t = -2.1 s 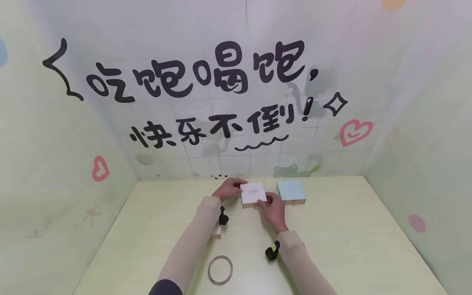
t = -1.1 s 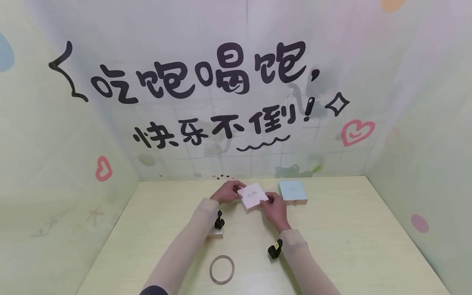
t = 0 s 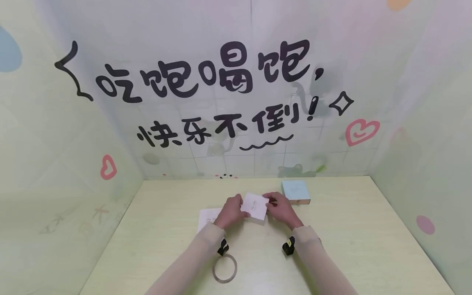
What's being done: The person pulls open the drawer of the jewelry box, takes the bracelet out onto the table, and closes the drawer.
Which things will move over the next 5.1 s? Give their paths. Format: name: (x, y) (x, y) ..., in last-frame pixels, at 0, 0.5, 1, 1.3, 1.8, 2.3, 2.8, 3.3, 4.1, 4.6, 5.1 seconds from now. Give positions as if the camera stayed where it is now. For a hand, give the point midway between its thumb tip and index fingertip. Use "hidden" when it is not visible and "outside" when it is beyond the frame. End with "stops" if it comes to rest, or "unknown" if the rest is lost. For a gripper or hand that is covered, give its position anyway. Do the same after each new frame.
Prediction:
pale pink jewelry box: (255, 207) (255, 212) (256, 218) (256, 218) (256, 218) (257, 218) stops
left hand: (240, 210) (242, 217) (242, 221) (241, 222) (245, 213) (252, 217) stops
right hand: (259, 201) (258, 203) (257, 207) (257, 206) (260, 206) (262, 216) (263, 216) (263, 217) (272, 217) (278, 217) (282, 218)

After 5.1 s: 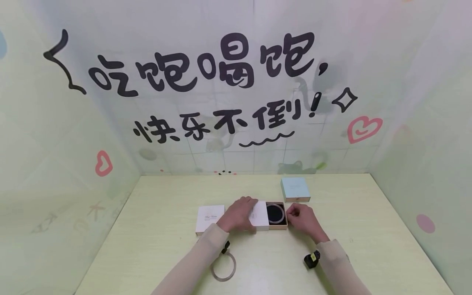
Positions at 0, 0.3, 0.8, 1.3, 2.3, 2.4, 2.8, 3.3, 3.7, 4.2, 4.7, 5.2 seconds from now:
translucent bangle bracelet: (274, 213) (274, 213) (274, 213) (274, 213) (275, 214) (274, 214) (273, 214) (273, 214) (275, 213) (270, 226) (262, 249) (260, 263)
right hand: (282, 216) (283, 215) (284, 215) (277, 208) (264, 214) (264, 214) (263, 215) (263, 215) (264, 215) (258, 226) (249, 248) (248, 265)

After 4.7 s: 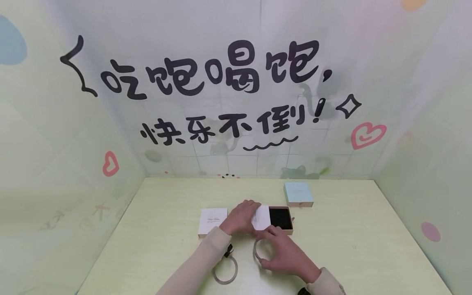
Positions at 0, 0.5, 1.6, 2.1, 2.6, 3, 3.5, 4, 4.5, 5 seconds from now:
translucent bangle bracelet: (265, 252) (263, 266) stops
right hand: (252, 251) (250, 267) (258, 245) (268, 220) (283, 204) (286, 208) (285, 216) (286, 219) (284, 220) (280, 219)

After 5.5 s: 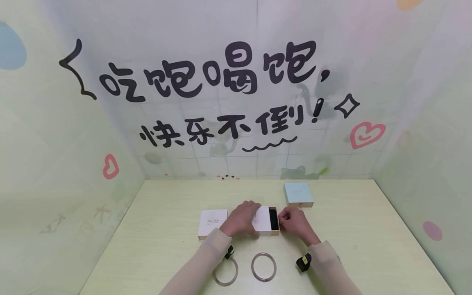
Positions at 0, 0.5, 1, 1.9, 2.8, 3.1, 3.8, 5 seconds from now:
left hand: (253, 220) (253, 220) (253, 221) (244, 218) (244, 219) (243, 217) (241, 214) (240, 211)
right hand: (273, 220) (266, 220) (264, 219) (257, 211) (259, 216) (260, 218) (263, 226) (274, 208)

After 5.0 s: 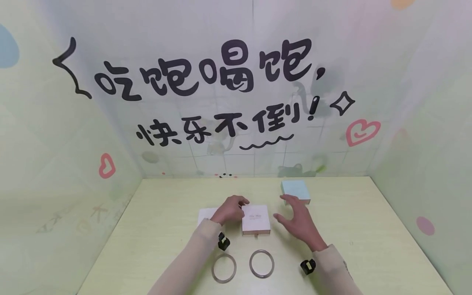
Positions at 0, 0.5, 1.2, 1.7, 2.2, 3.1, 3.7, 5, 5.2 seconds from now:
light blue jewelry box: (296, 192) (296, 192) (296, 192) (295, 192) (296, 192) (295, 195) (296, 201) (299, 214) (299, 214)
left hand: (238, 209) (252, 191) (271, 182) (275, 184) (279, 186) (280, 194) (281, 203) (287, 216) (287, 218)
right hand: (271, 205) (292, 193) (300, 195) (299, 195) (299, 195) (299, 197) (299, 198) (296, 203) (297, 203)

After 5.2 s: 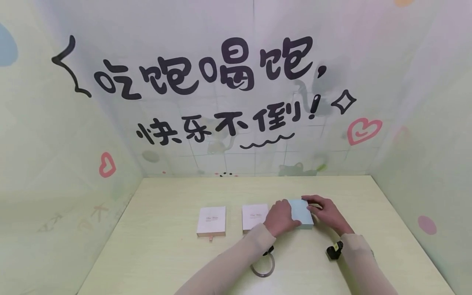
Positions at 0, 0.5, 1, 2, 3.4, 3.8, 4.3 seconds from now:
right hand: (297, 202) (304, 199) (302, 211) (305, 215) (315, 216) (318, 216) (321, 216)

